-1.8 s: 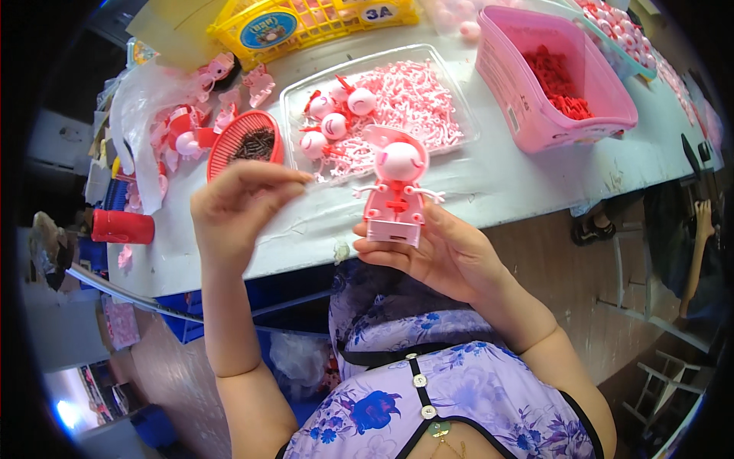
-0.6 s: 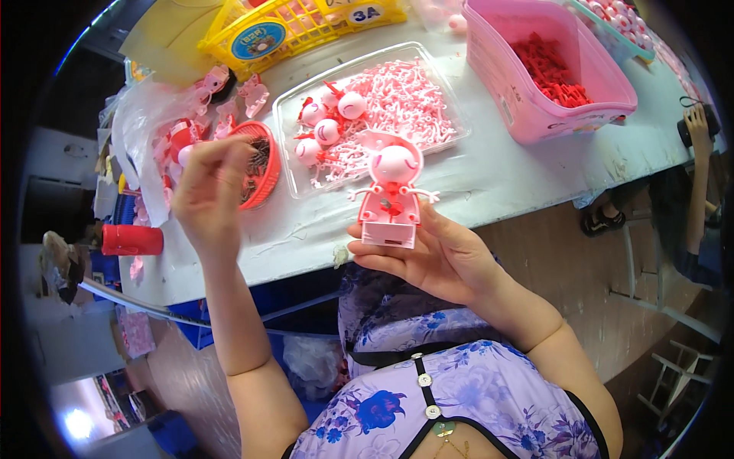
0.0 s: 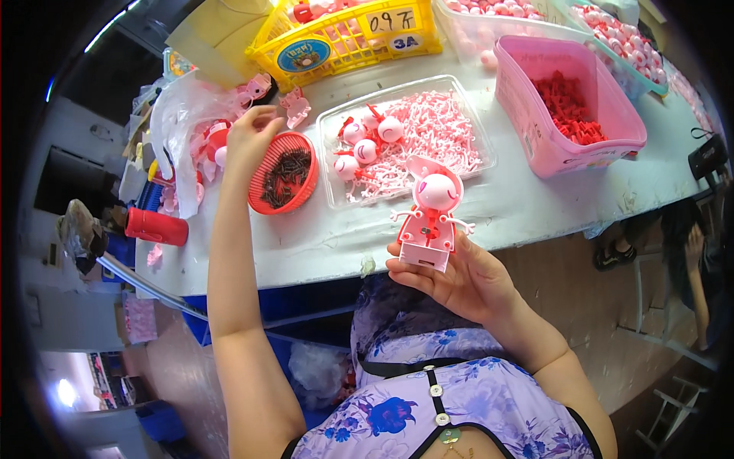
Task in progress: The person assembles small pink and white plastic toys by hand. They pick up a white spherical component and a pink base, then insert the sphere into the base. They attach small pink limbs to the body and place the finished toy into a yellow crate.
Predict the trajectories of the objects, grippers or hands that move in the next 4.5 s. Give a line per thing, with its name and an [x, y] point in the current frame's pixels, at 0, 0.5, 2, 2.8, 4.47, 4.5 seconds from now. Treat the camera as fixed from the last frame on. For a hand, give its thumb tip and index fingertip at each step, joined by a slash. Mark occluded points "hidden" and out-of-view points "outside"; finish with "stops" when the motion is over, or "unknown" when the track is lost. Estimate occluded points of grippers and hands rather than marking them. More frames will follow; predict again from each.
pig toy half with inner ball and arms: [432, 216] [453, 206] [413, 210] [384, 187] [379, 201] [379, 201]
pink and red pig toy shell half: [295, 107] [280, 93] [254, 243] [359, 195] [383, 199] [383, 199]
left hand: [280, 120]/[273, 111] [273, 95]/[273, 94] [262, 257]/[244, 242] [343, 251]/[299, 194] [349, 247]/[317, 198] [349, 248]/[317, 199]
right hand: [459, 226]/[408, 225] [481, 220]/[430, 214] [436, 225]/[393, 215] [385, 234]/[374, 191] [368, 246]/[364, 197] [369, 248]/[364, 198]

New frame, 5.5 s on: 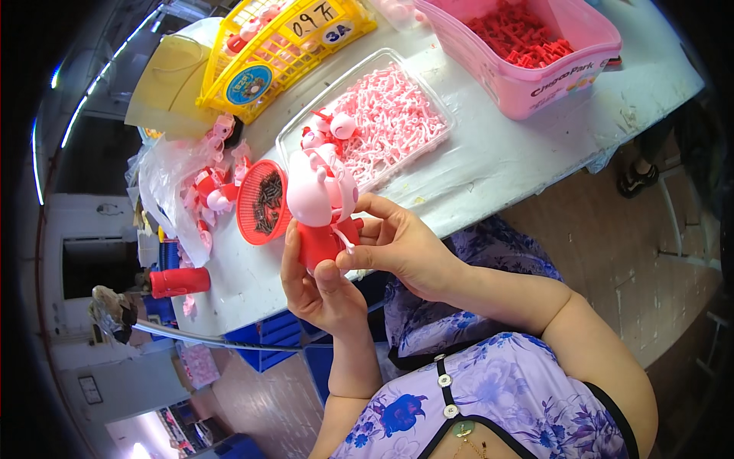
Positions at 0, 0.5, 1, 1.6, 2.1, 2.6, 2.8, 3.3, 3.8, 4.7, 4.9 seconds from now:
pig toy half with inner ball and arms: [342, 210] [339, 212] [338, 205] [342, 201] [335, 206] [336, 207] [340, 208] [348, 204] [349, 204] [357, 206] [360, 205]
pink and red pig toy shell half: [312, 216] [310, 218] [308, 212] [311, 207] [303, 214] [305, 213] [310, 212] [319, 209] [320, 210] [336, 207] [341, 206]
left hand: [314, 267]/[284, 232] [311, 271]/[289, 233] [306, 267]/[284, 227] [315, 260]/[282, 221] [315, 260]/[279, 228] [316, 258]/[284, 228] [319, 256]/[284, 228] [340, 249]/[293, 209] [339, 250]/[295, 212] [361, 255]/[313, 213] [364, 252]/[315, 211]
right hand: [343, 260]/[329, 212] [341, 255]/[327, 213] [339, 252]/[326, 207] [347, 252]/[328, 199] [338, 256]/[323, 205] [342, 249]/[324, 204] [344, 244]/[325, 204] [351, 248]/[334, 203] [356, 237]/[338, 200] [361, 243]/[342, 199] [361, 243]/[344, 198]

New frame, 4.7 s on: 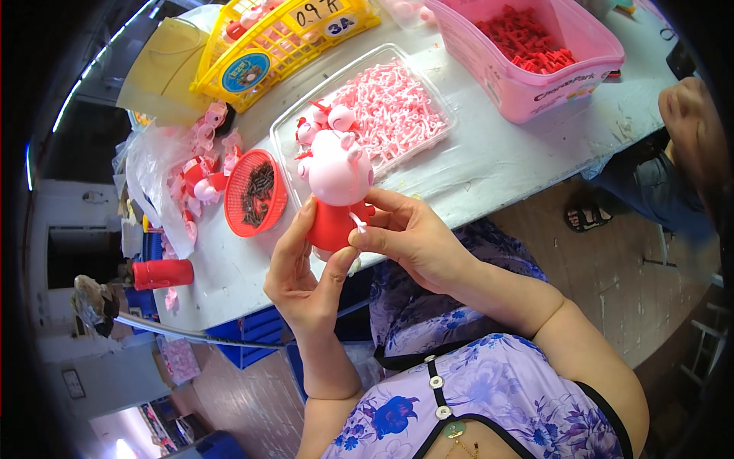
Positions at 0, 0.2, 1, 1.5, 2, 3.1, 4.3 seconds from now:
pig toy half with inner ball and arms: [353, 200] [356, 198] [409, 291] [446, 325] [450, 328] [469, 281] [469, 296]
pink and red pig toy shell half: [331, 200] [337, 198] [400, 282] [442, 318] [447, 322] [466, 282] [467, 297]
left hand: [356, 250]/[307, 206] [358, 248]/[310, 203] [399, 320]/[375, 276] [438, 340]/[434, 307] [445, 347]/[438, 311] [460, 313]/[450, 279] [473, 327]/[470, 293]
right hand: [358, 237]/[337, 192] [357, 237]/[340, 191] [437, 295]/[424, 211] [460, 332]/[448, 304] [459, 337]/[454, 309] [484, 260]/[462, 249] [475, 277]/[461, 266]

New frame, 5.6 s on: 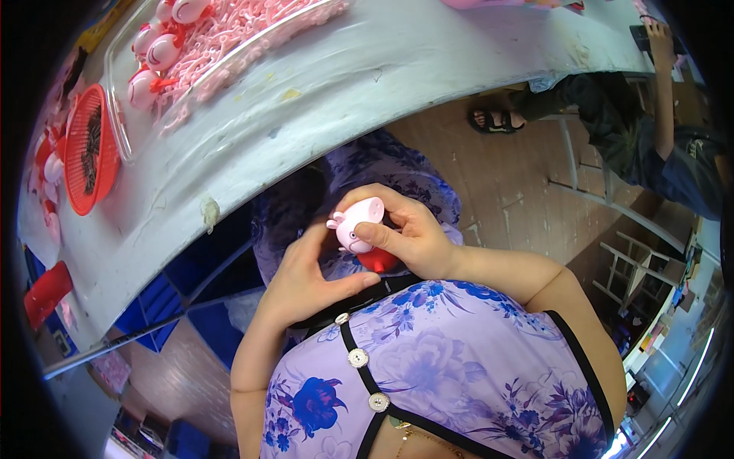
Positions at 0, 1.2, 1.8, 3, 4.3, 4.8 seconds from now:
pig toy half with inner ball and arms: [366, 234] [346, 276] [343, 275] [334, 257] hidden hidden
pink and red pig toy shell half: [364, 236] [344, 272] [340, 271] [333, 254] hidden hidden
left hand: [371, 279]/[349, 222] [349, 294]/[334, 261] [349, 292]/[335, 257] [296, 266]/[298, 233] unknown
right hand: [360, 231]/[344, 213] [369, 297]/[347, 247] [365, 293]/[347, 245] [388, 204]/[355, 204] unknown

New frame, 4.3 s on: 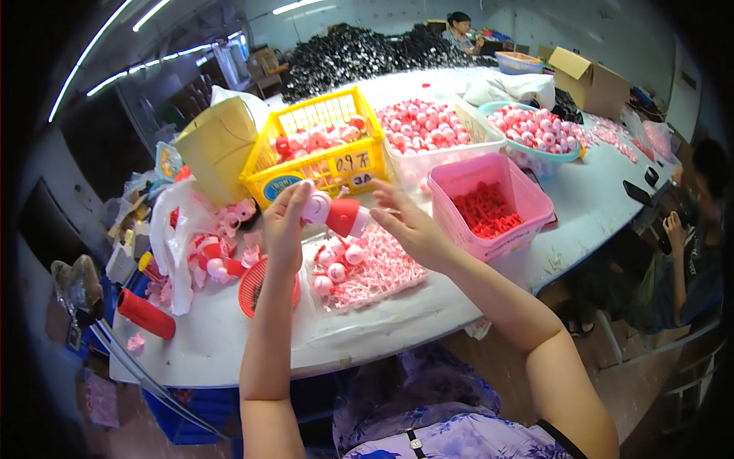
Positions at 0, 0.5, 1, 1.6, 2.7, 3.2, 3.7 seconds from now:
pig toy half with inner ball and arms: [333, 212] [341, 189] [343, 196] [309, 172] hidden hidden hidden
pink and red pig toy shell half: [331, 212] [339, 189] [342, 196] [308, 172] hidden hidden hidden
left hand: [300, 186]/[311, 182] [324, 208]/[324, 199] [339, 217]/[339, 208] [304, 178]/[308, 174] [177, 171]/[185, 134] [131, 188]/[145, 149] [174, 177]/[193, 141]
right hand: [376, 214]/[375, 188] [353, 190]/[342, 193] [353, 200]/[350, 199] [375, 195]/[387, 154] unknown

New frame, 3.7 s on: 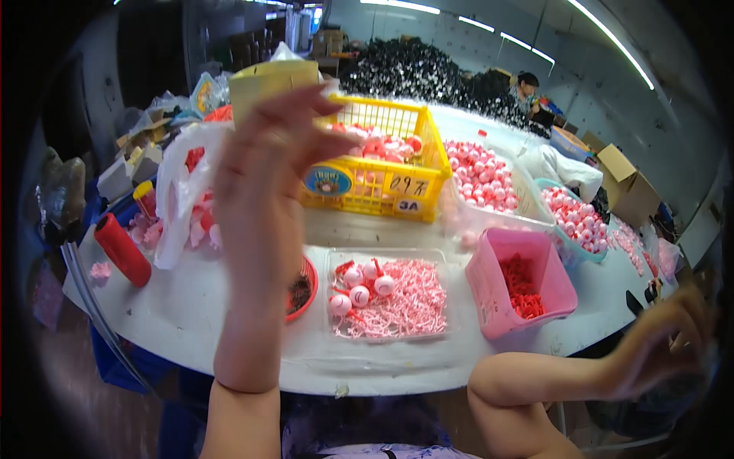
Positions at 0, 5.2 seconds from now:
left hand: [281, 122]/[319, 91] [444, 201]/[442, 154]

